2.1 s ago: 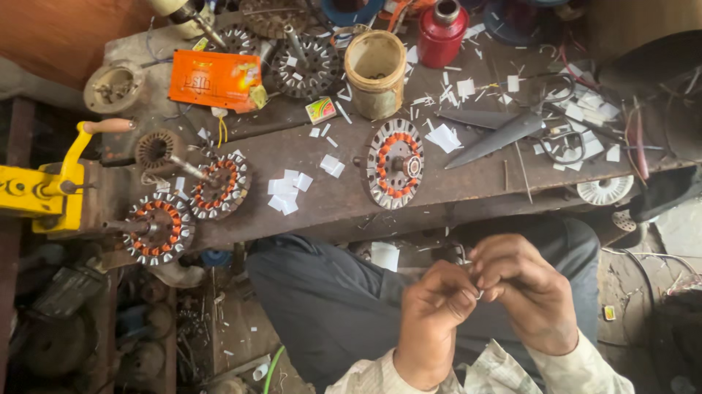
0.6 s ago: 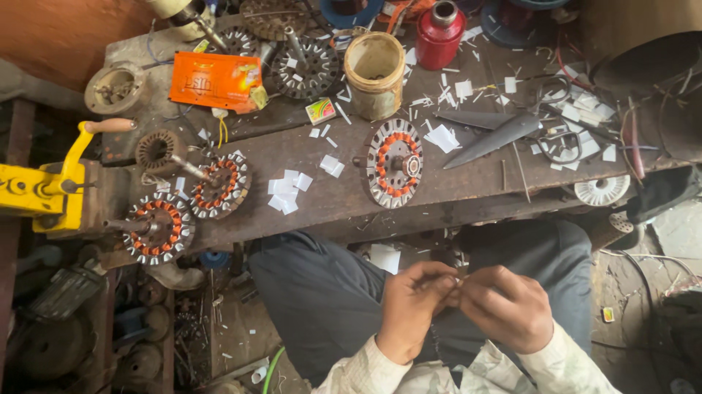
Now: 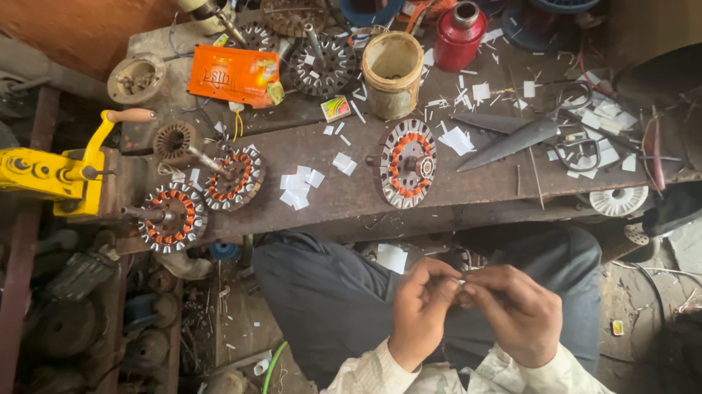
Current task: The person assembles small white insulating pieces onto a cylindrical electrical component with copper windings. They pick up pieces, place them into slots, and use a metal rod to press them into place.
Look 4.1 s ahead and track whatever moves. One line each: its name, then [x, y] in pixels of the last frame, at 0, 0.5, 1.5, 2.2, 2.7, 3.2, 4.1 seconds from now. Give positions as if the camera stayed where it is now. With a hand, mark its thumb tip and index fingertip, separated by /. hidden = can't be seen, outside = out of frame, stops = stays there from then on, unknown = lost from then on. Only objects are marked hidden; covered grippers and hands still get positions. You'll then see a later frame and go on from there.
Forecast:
small white insulating piece: [461, 282] [460, 287] [458, 292] [461, 275] [488, 266] [520, 269] [497, 303]
left hand: [455, 282]/[455, 277] [459, 289]/[453, 283] [450, 285]/[448, 270] [460, 282]/[460, 272] [485, 281]/[483, 279] [517, 271]/[509, 268] [487, 314]/[482, 306]
right hand: [472, 287]/[472, 280] [475, 292]/[476, 289] [470, 301]/[470, 287] [468, 271]/[471, 263] [494, 285]/[498, 270] [527, 274]/[538, 277] [499, 315]/[510, 308]

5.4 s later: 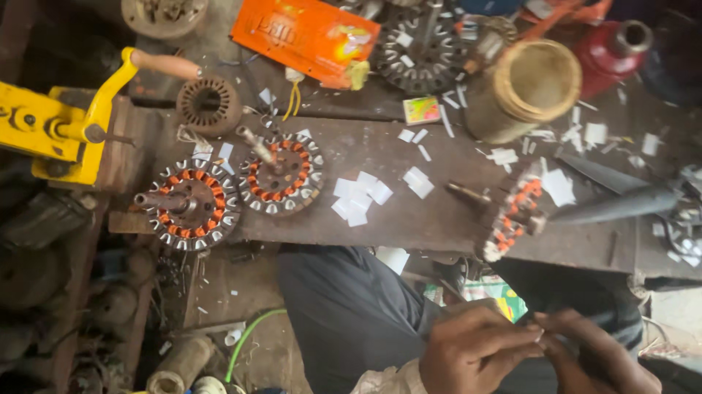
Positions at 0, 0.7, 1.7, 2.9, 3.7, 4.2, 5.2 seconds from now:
copper-wound stator with shaft and bearing: [513, 212] [513, 212] [513, 212] [513, 212] [513, 223] [527, 236] [564, 250]
small white insulating piece: [537, 337] hidden outside [508, 393] [507, 222] [525, 236] [560, 265]
left hand: [539, 355]/[536, 332] [549, 307]/[524, 319] outside [504, 392]/[504, 378] [477, 233]/[479, 205] [513, 285]/[505, 245] [542, 300]/[552, 253]
right hand: [543, 336]/[556, 320] [555, 334]/[557, 319] outside outside [514, 233]/[527, 218] [539, 259]/[549, 249] [564, 270]/[583, 262]

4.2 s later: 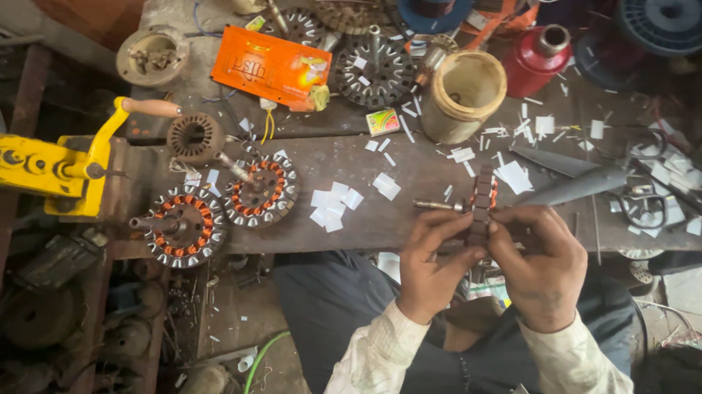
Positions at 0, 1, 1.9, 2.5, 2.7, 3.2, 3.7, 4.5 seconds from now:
copper-wound stator with shaft and bearing: [483, 208] [507, 212] [508, 218] [505, 217] [511, 216] [508, 218] [508, 219] [522, 219]
small white insulating piece: [480, 207] [514, 229] [521, 241] [516, 240] [525, 237] [526, 230] [526, 224] [556, 234]
left hand: [481, 255]/[468, 219] [500, 259]/[499, 216] [505, 270]/[503, 213] [502, 271]/[506, 216] [506, 268]/[507, 214] [506, 271]/[506, 218] [535, 279]/[517, 212] [559, 268]/[557, 215]
right hand: [494, 226]/[501, 215] [518, 233]/[532, 223] [520, 244]/[534, 239] [523, 250]/[527, 238] [531, 244]/[538, 238] [523, 246]/[532, 236] [551, 242]/[542, 234] [553, 254]/[567, 239]

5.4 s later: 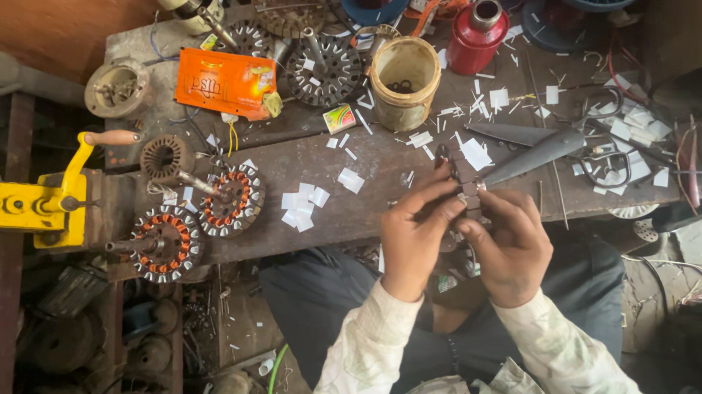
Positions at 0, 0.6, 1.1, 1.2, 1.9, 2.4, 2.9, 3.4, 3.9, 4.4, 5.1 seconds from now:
copper-wound stator with shaft and bearing: [463, 186] [441, 186] [423, 183] [418, 182] [439, 167] [424, 170] stops
small white insulating piece: [319, 197] [319, 197] [319, 197] [319, 197] [319, 197] [319, 197] [319, 197] [319, 197] [338, 220] [449, 282] [520, 328]
left hand: [457, 202]/[454, 183] [441, 221]/[429, 186] [405, 203]/[390, 176] [400, 201]/[387, 175] unknown
right hand: [462, 224]/[482, 192] [444, 217]/[458, 188] [407, 222]/[416, 177] [404, 222]/[412, 173] [419, 193]/[420, 161] [468, 287]/[464, 269] [461, 298]/[465, 279] [463, 294]/[464, 278] [464, 295]/[464, 280] [477, 293]/[468, 264] [528, 318]/[517, 295]

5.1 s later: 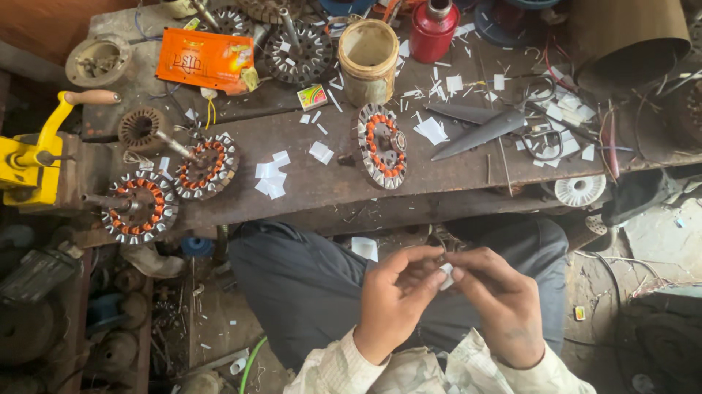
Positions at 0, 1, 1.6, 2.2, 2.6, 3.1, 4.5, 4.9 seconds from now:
small white insulating piece: [445, 276] [435, 265] [433, 271] [433, 274] [435, 273] [450, 280] [455, 265] [411, 230]
left hand: [439, 276]/[437, 252] [440, 278]/[440, 264] [434, 277]/[435, 273] [438, 285]/[434, 277] [438, 281]/[437, 277] [445, 288]/[445, 290] [436, 271]/[434, 263] [410, 249]/[407, 236]
right hand: [461, 277]/[454, 259] [453, 280]/[459, 272] [446, 282]/[456, 275] [451, 283]/[460, 277] [451, 282]/[462, 277] [463, 298]/[461, 286] [463, 282]/[467, 270] [431, 260]/[430, 239]

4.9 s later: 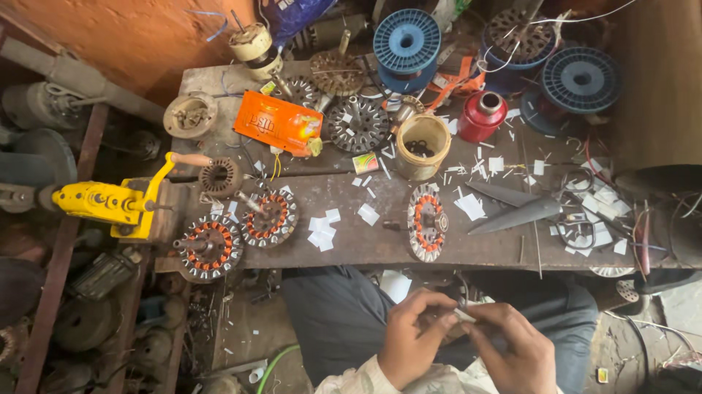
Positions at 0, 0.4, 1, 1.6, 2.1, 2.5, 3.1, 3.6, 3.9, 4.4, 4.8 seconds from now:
small white insulating piece: [464, 315] [468, 326] [456, 317] [445, 296] [462, 302] [474, 306] [476, 304] [494, 250] stops
large metal scissors: [541, 208] [541, 208] [541, 208] [541, 208] [541, 208] [541, 208] [555, 202] outside [685, 360] [564, 310] [597, 305]
left hand: [454, 319]/[452, 307] [461, 326]/[463, 322] [455, 322]/[451, 311] [435, 301]/[435, 296] [438, 288]/[437, 284] [469, 298]/[466, 296] [476, 316]/[473, 307] [498, 261]/[497, 254] [492, 280]/[499, 256] [484, 278]/[497, 259] [481, 281]/[497, 260]
right hand: [470, 328]/[472, 311] [477, 342]/[475, 329] [473, 322]/[472, 313] [459, 302]/[468, 295] [487, 320]/[487, 319] [492, 309]/[495, 298] [560, 220]/[549, 191] outside [661, 360]/[662, 348] [548, 304]/[545, 289] [538, 291]/[527, 267]

